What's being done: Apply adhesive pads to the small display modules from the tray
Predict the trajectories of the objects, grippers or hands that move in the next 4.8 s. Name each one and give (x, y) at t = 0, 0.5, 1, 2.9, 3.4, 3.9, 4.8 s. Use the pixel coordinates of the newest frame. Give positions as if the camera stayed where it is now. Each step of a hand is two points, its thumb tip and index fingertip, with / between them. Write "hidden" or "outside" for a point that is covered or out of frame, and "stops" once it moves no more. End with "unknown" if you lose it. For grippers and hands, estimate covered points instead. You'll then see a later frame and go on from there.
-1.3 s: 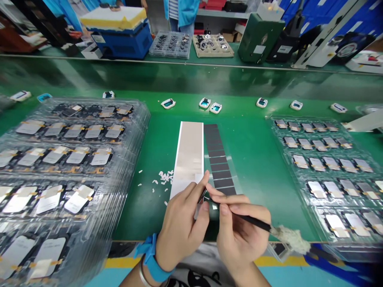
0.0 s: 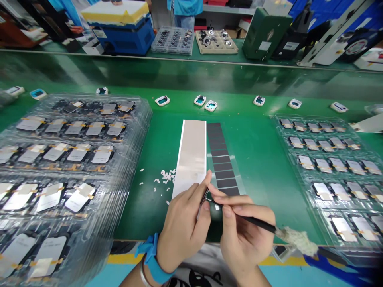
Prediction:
black tweezers with wrapped handle: (262, 225) (263, 225) (261, 225) hidden hidden hidden (271, 197)
small display module: (212, 205) (213, 205) (212, 205) hidden hidden hidden (91, 107)
small display module: (75, 106) (75, 106) (75, 106) hidden hidden (71, 94) (224, 210)
left hand: (206, 200)/(215, 172) (205, 200)/(215, 172) (206, 201)/(215, 173) (84, 100)/(81, 95) (81, 107)/(76, 105) (84, 97)/(83, 100) (224, 213)/(229, 214)

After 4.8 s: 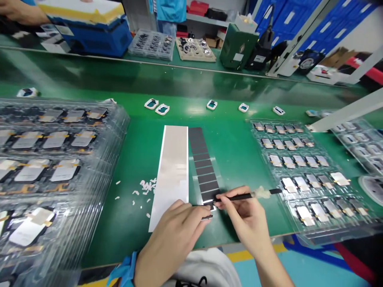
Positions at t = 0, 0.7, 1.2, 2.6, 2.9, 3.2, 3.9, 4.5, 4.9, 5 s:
black tweezers with wrapped handle: (247, 196) (245, 195) (262, 196) (248, 222) (248, 220) (247, 221) (246, 221) (244, 224) (245, 223) (250, 224)
small display module: (205, 215) (206, 215) (198, 213) (198, 207) stops
left hand: (206, 217)/(211, 218) (207, 216)/(210, 218) (202, 211)/(207, 211) (193, 201)/(199, 172) (192, 202)/(198, 174) (191, 201)/(198, 173) (191, 201)/(199, 173) (189, 202)/(199, 175) stops
right hand: (223, 198)/(225, 198) (223, 197)/(226, 198) (238, 194)/(244, 197) (213, 205)/(221, 212) (212, 205)/(220, 212) (212, 205)/(220, 211) (211, 204)/(218, 211) (208, 208)/(216, 214) (209, 207)/(216, 213) (213, 207)/(220, 213)

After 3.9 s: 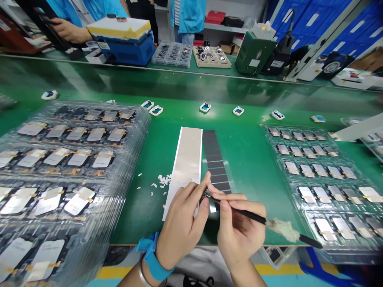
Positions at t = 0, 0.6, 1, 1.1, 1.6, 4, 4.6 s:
black tweezers with wrapped handle: (260, 219) (258, 222) (258, 221) (263, 222) (258, 224) (259, 195) (259, 198)
small display module: (210, 205) (209, 204) (210, 205) (211, 205) (206, 203) (73, 115) (73, 115)
small display module: (32, 128) (32, 128) (32, 128) (32, 128) (32, 128) hidden (223, 222)
left hand: (205, 197)/(213, 172) (202, 198)/(213, 174) (205, 199)/(213, 174) (205, 198)/(213, 176) (203, 197)/(213, 175) (224, 266)/(223, 265) (222, 221)/(227, 223)
right hand: (225, 201)/(232, 207) (222, 205)/(230, 209) (222, 204)/(230, 208) (226, 204)/(234, 209) (219, 205)/(227, 210) (233, 197)/(237, 196) (236, 201)/(239, 200)

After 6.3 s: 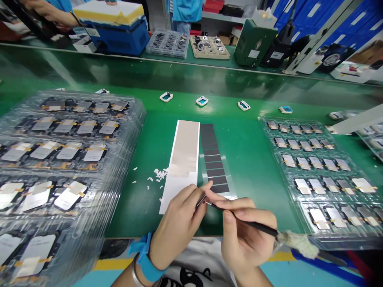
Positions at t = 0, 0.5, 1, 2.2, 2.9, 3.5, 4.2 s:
black tweezers with wrapped handle: (263, 228) (257, 220) (257, 223) (258, 223) (256, 224) stops
left hand: (202, 199)/(215, 182) (206, 203)/(214, 175) (204, 201)/(213, 173) (204, 200)/(212, 172) (203, 199)/(212, 172) stops
right hand: (227, 210)/(238, 215) (225, 208)/(237, 210) (224, 207)/(233, 211) (223, 207)/(234, 209) (221, 207)/(232, 209) (219, 208)/(228, 211) (217, 210)/(226, 214)

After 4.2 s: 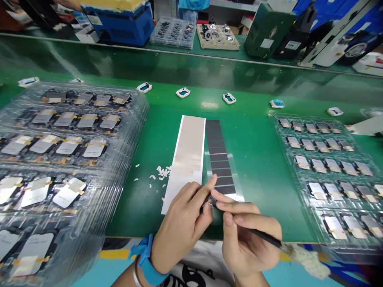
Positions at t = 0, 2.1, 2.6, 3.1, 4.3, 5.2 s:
black tweezers with wrapped handle: (268, 238) hidden (248, 213) (267, 192) (267, 194) (303, 240)
small display module: (208, 203) hidden hidden (16, 117) stops
small display module: (44, 116) hidden hidden hidden (229, 224) (212, 213)
left hand: (207, 201)/(220, 176) (46, 111)/(49, 105) (39, 105)/(30, 103) unknown

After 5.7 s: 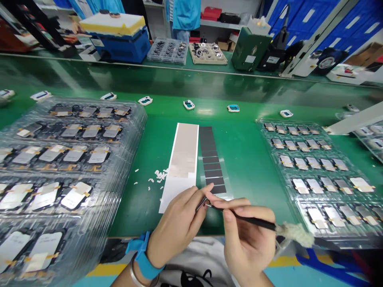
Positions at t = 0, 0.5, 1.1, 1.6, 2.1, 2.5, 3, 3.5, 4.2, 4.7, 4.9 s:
black tweezers with wrapped handle: (263, 224) (253, 219) (252, 218) (251, 220) (252, 219) (252, 219) (251, 212) (251, 208) (251, 210) (252, 213) (250, 217)
left hand: (204, 204)/(216, 187) (203, 202)/(211, 175) stops
right hand: (230, 210)/(238, 214) (223, 206)/(230, 211) (221, 206)/(229, 209) (218, 207)/(229, 209) (219, 208)/(230, 208) (220, 207)/(229, 209) (222, 204)/(229, 206) (223, 201)/(230, 203) (223, 203)/(229, 204) (221, 203)/(229, 205) (219, 206)/(226, 207)

